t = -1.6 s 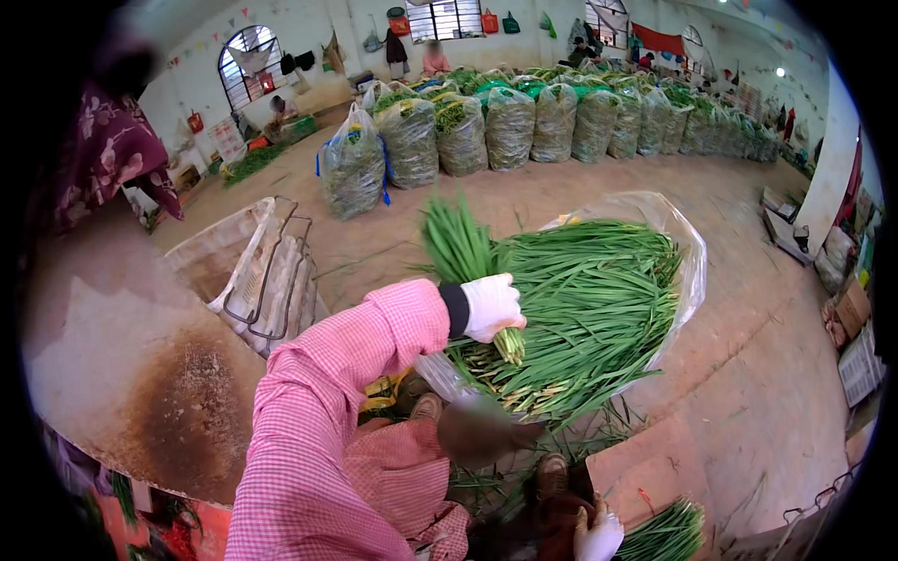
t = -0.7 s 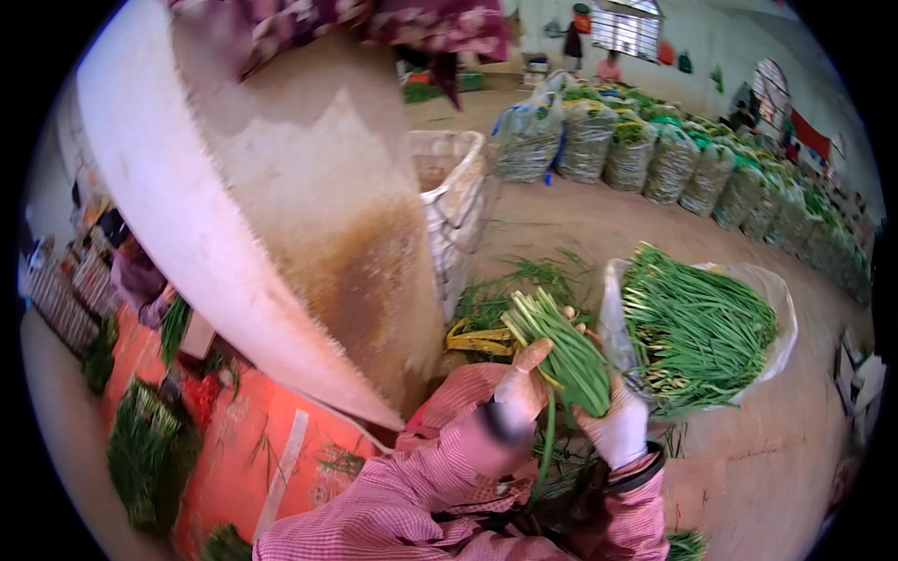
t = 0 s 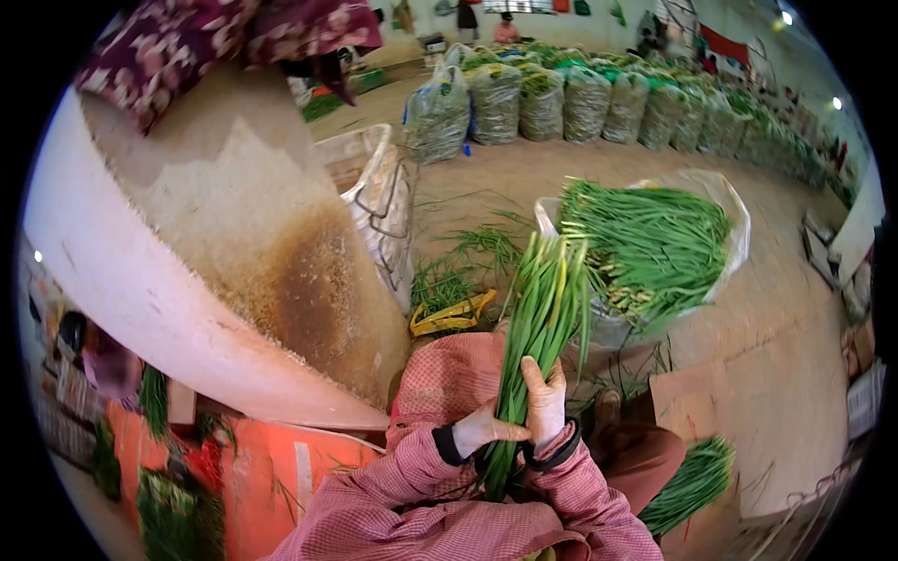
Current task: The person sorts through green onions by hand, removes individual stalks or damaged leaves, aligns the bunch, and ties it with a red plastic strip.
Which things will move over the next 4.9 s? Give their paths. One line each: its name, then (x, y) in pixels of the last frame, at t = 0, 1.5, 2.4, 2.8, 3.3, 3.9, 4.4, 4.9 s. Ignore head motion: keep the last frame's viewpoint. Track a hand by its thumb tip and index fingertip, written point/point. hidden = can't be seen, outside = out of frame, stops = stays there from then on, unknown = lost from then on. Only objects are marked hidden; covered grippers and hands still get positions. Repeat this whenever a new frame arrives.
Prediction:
bunch of green onions: (533, 344) (475, 397) (472, 423) (482, 431) (489, 429) (463, 415) (472, 397) (475, 402)
left hand: (526, 431)/(533, 392) (412, 414)/(428, 377) (414, 464)/(426, 427) (429, 468)/(435, 435) (433, 473)/(447, 437) (419, 486)/(438, 467) (424, 465)/(455, 443) (421, 473)/(454, 447)
right hand: (523, 361)/(532, 341) (594, 394)/(591, 395) (548, 383)/(533, 390) (617, 366)/(607, 365) (572, 368)/(558, 383) (566, 396)/(584, 373) (588, 357)/(594, 354) (564, 394)/(555, 393)

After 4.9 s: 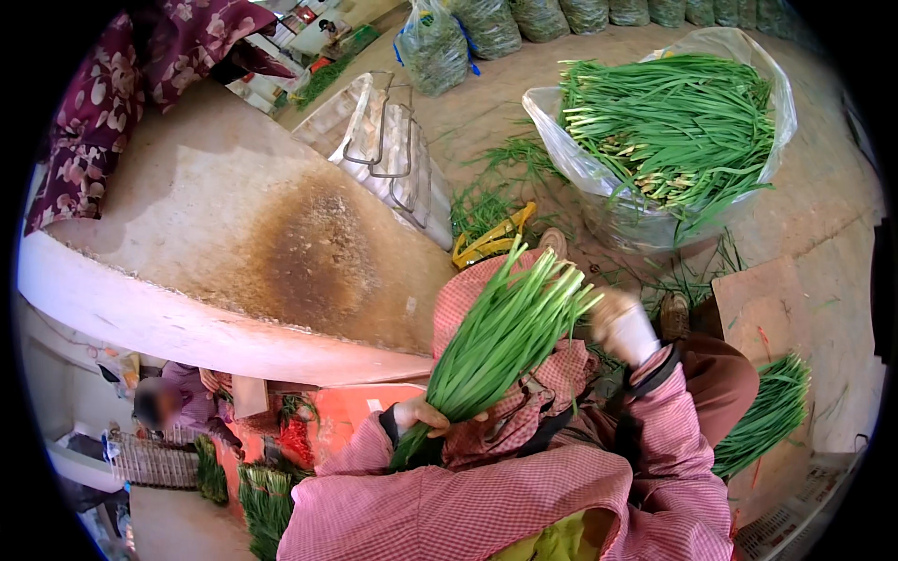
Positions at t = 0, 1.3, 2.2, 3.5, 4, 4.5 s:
bunch of green onions: (498, 337) (560, 383) (563, 388) (432, 286) (753, 416) (746, 413)
left hand: (444, 424)/(483, 389) (538, 430)/(550, 401) (531, 436)/(550, 403) (479, 324)/(485, 296) (657, 457)/(714, 406) outside
right hand: (602, 313)/(592, 312) (631, 326)/(641, 276) (599, 344)/(594, 343) (435, 344)/(450, 254) (778, 402)/(778, 387) (776, 417)/(799, 435)

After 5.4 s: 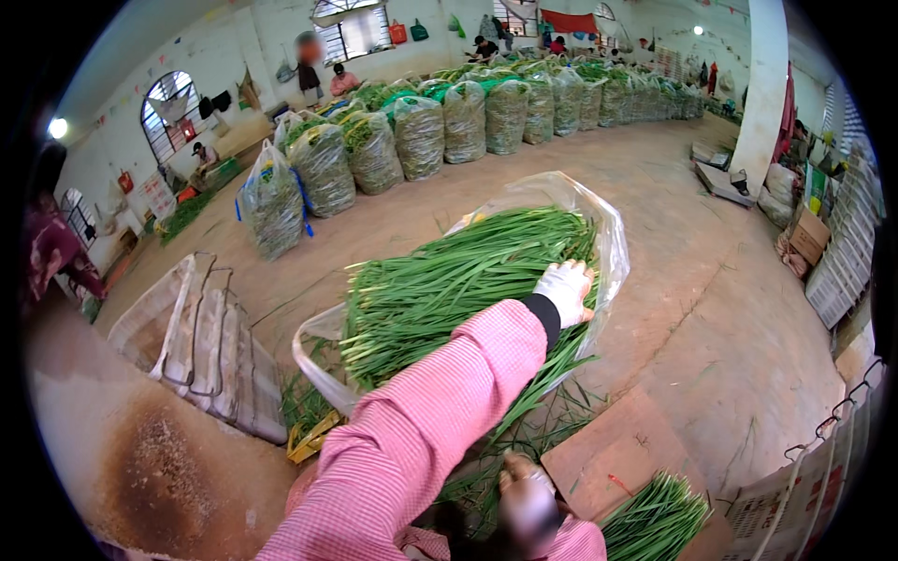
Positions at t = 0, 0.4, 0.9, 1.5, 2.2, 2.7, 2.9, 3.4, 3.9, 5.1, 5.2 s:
bunch of green onions: hidden (535, 282) (509, 275) (494, 283) (513, 201) (267, 504) (212, 499) (356, 527) outside outside outside
left hand: (585, 317)/(584, 272) (528, 291)/(518, 260) (509, 299)/(500, 261) (543, 369)/(546, 325) (495, 472)/(492, 406) (292, 503)/(304, 468) (202, 499)/(210, 472) outside outside outside/(270, 557) outside/(271, 556)
right hand: (505, 476)/(512, 455) (507, 478)/(510, 458) (510, 247)/(552, 206) (498, 228)/(506, 218) (555, 67)/(565, 49) (197, 502)/(169, 409) (227, 537)/(199, 447) (363, 538)/(356, 513) (507, 479)/(484, 486) (405, 525)/(401, 525) (417, 518)/(411, 520)

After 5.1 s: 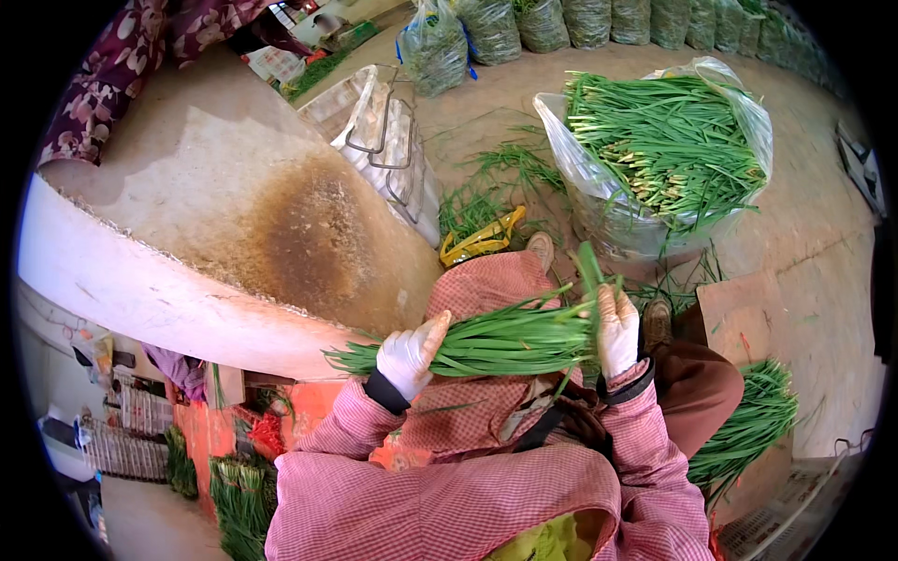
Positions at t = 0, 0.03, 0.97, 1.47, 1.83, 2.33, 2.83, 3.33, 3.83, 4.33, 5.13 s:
bunch of green onions: (491, 344) (491, 344) (490, 325) (495, 349) (487, 335) (494, 344) (508, 365) (497, 368) (498, 355) (492, 341) (485, 338)
left hand: (425, 350)/(445, 312) (425, 350)/(445, 312) (427, 352)/(432, 310) (437, 365)/(443, 333) (432, 394)/(449, 369) (451, 387)/(451, 365) (461, 396)/(465, 366) (459, 359)/(473, 359) (453, 390)/(450, 349) (434, 365)/(445, 330) (451, 409)/(476, 382)
right hand: (601, 289)/(592, 294) (612, 286)/(601, 292) (620, 325)/(606, 329) (618, 314)/(619, 331) (652, 286)/(651, 280) (575, 314)/(570, 292) (580, 321)/(565, 326) (555, 343)/(559, 300) (613, 324)/(613, 308) (562, 347)/(557, 342) (629, 317)/(620, 309)

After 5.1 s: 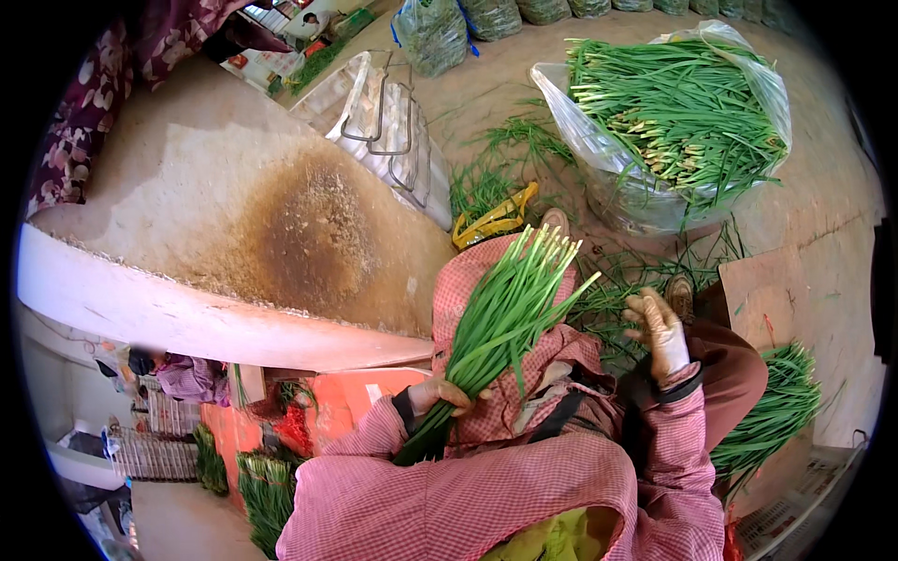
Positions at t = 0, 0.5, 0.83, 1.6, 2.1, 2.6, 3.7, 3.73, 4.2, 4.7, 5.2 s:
bunch of green onions: (498, 325) (576, 360) (592, 371) (579, 368) (569, 364) (590, 361) (473, 238) (475, 238) (588, 285) (760, 431) hidden
left hand: (464, 400)/(489, 371) (499, 421)/(510, 358) (540, 415)/(581, 386) (547, 417)/(561, 394) (546, 414)/(573, 386) (557, 417)/(591, 397) (370, 146)/(379, 134) (369, 146)/(376, 133) (573, 183)/(594, 108) (849, 314)/(827, 288) (778, 395)/(778, 324)
right hand: (649, 300)/(640, 291) (620, 299)/(585, 280) (609, 287)/(557, 294) (703, 268)/(699, 265) (623, 321)/(617, 313) (631, 324)/(608, 278) (630, 368)/(638, 356) (646, 355)/(655, 339) (533, 321)/(617, 213) (793, 413)/(802, 412) (765, 409)/(790, 415)

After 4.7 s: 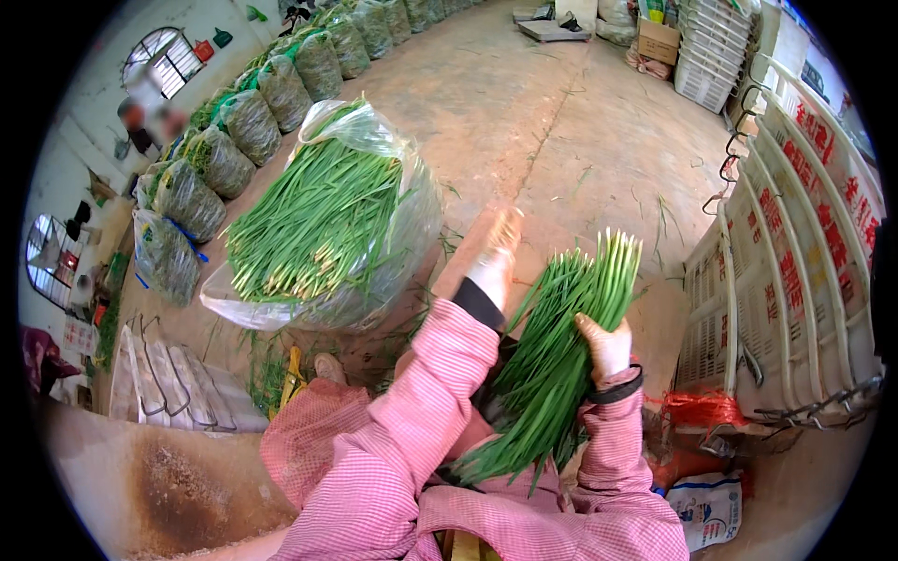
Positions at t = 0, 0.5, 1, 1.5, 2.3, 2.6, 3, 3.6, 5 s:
large bundle of green onions: (540, 330) (569, 333) (553, 325) (554, 335) (557, 333) (548, 330) stops
red plastic strip: (515, 284) (515, 284) (515, 284) (588, 334) (527, 288) (525, 286) (529, 282) (532, 281) (557, 294)
left hand: (523, 219)/(514, 215) (584, 305)/(533, 267) (572, 312)/(530, 280) (563, 312)/(516, 279) (552, 318)/(528, 302) (533, 311)/(520, 297) (528, 284)/(519, 288) (529, 286)/(525, 284) (533, 282)/(532, 281)
right hand: (584, 316)/(600, 300) (578, 330)/(606, 305) (571, 309)/(577, 297) (613, 345)/(616, 357) (547, 294)/(544, 289) (540, 286)/(539, 280) (539, 286)/(541, 283) (540, 283)/(540, 281) (580, 297)/(594, 283)

